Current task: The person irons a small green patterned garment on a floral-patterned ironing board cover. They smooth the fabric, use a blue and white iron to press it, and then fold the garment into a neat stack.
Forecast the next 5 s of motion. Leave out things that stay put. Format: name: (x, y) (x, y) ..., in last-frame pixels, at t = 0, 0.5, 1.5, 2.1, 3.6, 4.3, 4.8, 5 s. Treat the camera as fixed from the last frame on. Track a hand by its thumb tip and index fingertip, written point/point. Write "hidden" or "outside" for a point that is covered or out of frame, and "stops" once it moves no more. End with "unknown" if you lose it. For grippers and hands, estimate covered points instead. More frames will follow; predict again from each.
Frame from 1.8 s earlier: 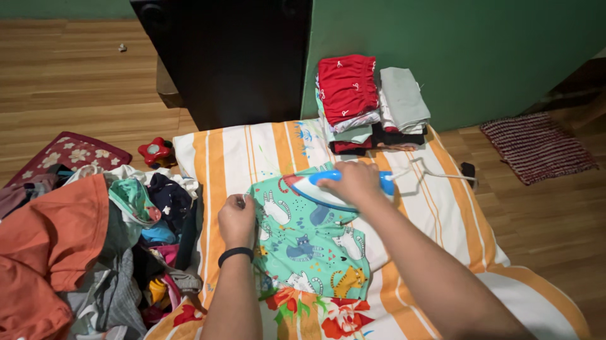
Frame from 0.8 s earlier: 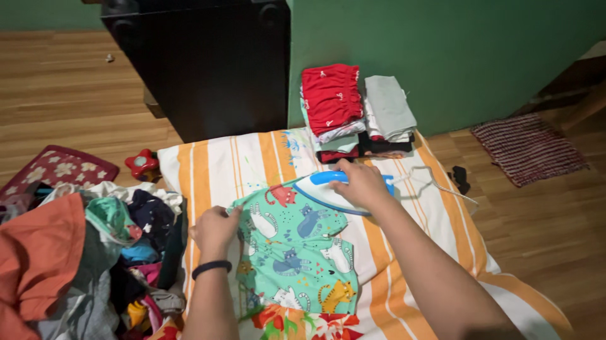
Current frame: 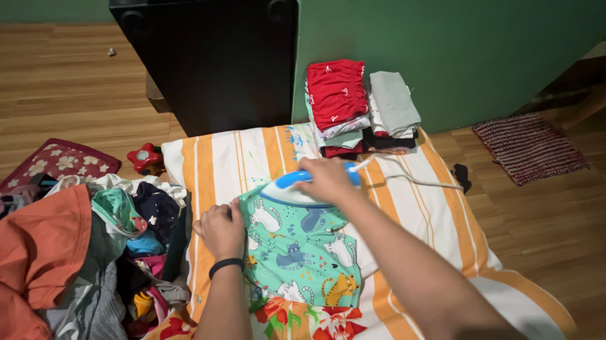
blue and white iron: (311, 186) (325, 189) (398, 206) stops
green cat-print shorts: (299, 246) (300, 246) (303, 233) (304, 242) (312, 192) (314, 226) (311, 228) (309, 229)
left hand: (237, 201)/(232, 214) (244, 206)/(233, 218) (258, 229)/(254, 230) (261, 217)/(264, 218) (262, 219)/(269, 211) (267, 220)/(254, 213) (270, 221)/(265, 218) (272, 218)/(264, 216)
right hand: (296, 187)/(301, 170) (309, 182)/(318, 167) (330, 229)/(335, 230) (345, 226)/(336, 216) (360, 219)/(357, 213) (344, 205)/(343, 198) (295, 212)/(284, 194) (302, 212)/(296, 201)

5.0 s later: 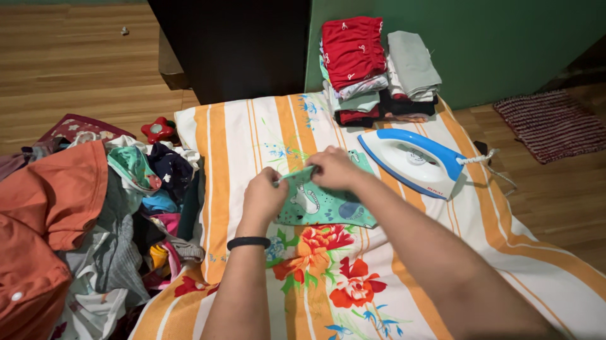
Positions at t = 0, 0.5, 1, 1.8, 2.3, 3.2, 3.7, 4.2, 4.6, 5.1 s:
green cat-print shorts: (322, 195) (325, 191) (326, 187) (323, 184) (316, 183) (316, 182) (321, 182) (344, 169) (346, 172) (343, 168)
left hand: (285, 181)/(277, 181) (271, 183)/(262, 176) (322, 203)/(296, 173) (342, 208)/(338, 192) (340, 190)/(335, 189) (332, 200)/(313, 180) (285, 189)/(257, 189) (333, 169)/(320, 162) (346, 210)/(345, 179) (343, 203)/(344, 179)
right hand: (315, 180)/(309, 170) (351, 149)/(353, 141) (322, 177)/(332, 154) (375, 186)/(360, 179) (369, 198)/(365, 183) (346, 195)/(352, 170) (314, 219)/(329, 183) (322, 200)/(331, 196) (375, 164)/(352, 165) (362, 160)/(364, 153)

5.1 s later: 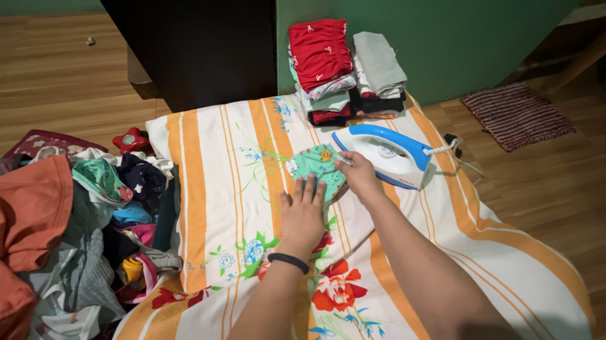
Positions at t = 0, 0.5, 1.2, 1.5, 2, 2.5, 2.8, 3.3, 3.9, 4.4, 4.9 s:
green cat-print shorts: (318, 172) (317, 171) (316, 181) (319, 178) (324, 189) (329, 185) (325, 184) (324, 188) (311, 205) (307, 208) (315, 205)
left hand: (320, 206)/(320, 183) (327, 211)/(316, 187) (297, 195)/(294, 184) (293, 194)/(290, 180) (300, 193)/(296, 182) (300, 194)/(300, 183) (295, 189)/(290, 185) (283, 184)/(272, 186) (288, 172)/(281, 179) (292, 187)/(285, 190) (322, 193)/(315, 183)
right hand: (336, 162)/(338, 156) (301, 189)/(301, 170) (313, 213)/(307, 188) (318, 202)/(319, 195) (325, 218)/(325, 202) (327, 215)/(325, 203) (335, 211)/(331, 204) (334, 213)/(334, 206) (336, 187)/(337, 186) (316, 209)/(318, 203) (310, 225)/(309, 199)

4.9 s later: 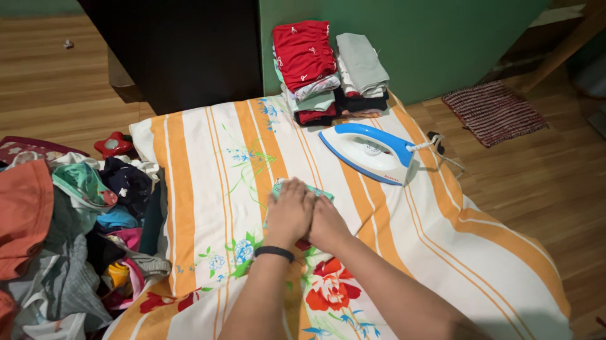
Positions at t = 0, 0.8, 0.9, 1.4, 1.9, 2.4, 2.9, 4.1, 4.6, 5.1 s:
blue and white iron: (368, 152) (366, 160) (356, 168) (294, 209) (317, 201) (319, 199) (346, 184) (392, 199) stops
green cat-print shorts: (301, 203) (294, 223) (294, 223) (294, 223) (294, 223) (294, 223) (294, 223) (259, 144) (252, 121) (253, 117)
left hand: (309, 192)/(301, 183) (305, 219)/(268, 199) (306, 227)/(260, 203) (279, 226)/(233, 206) (273, 221)/(240, 208) (278, 227)/(257, 213) (278, 226)/(259, 225) (249, 158)/(229, 143) (248, 151)/(235, 134) (251, 157)/(250, 140)
right hand: (297, 225)/(296, 200) (355, 150)/(363, 131) (345, 154)/(349, 136) (277, 202)/(280, 181) (301, 194)/(311, 178) (306, 193)/(310, 176) (334, 174)/(345, 160) (285, 151)/(282, 150) (275, 146)/(281, 126) (286, 132)/(282, 128)

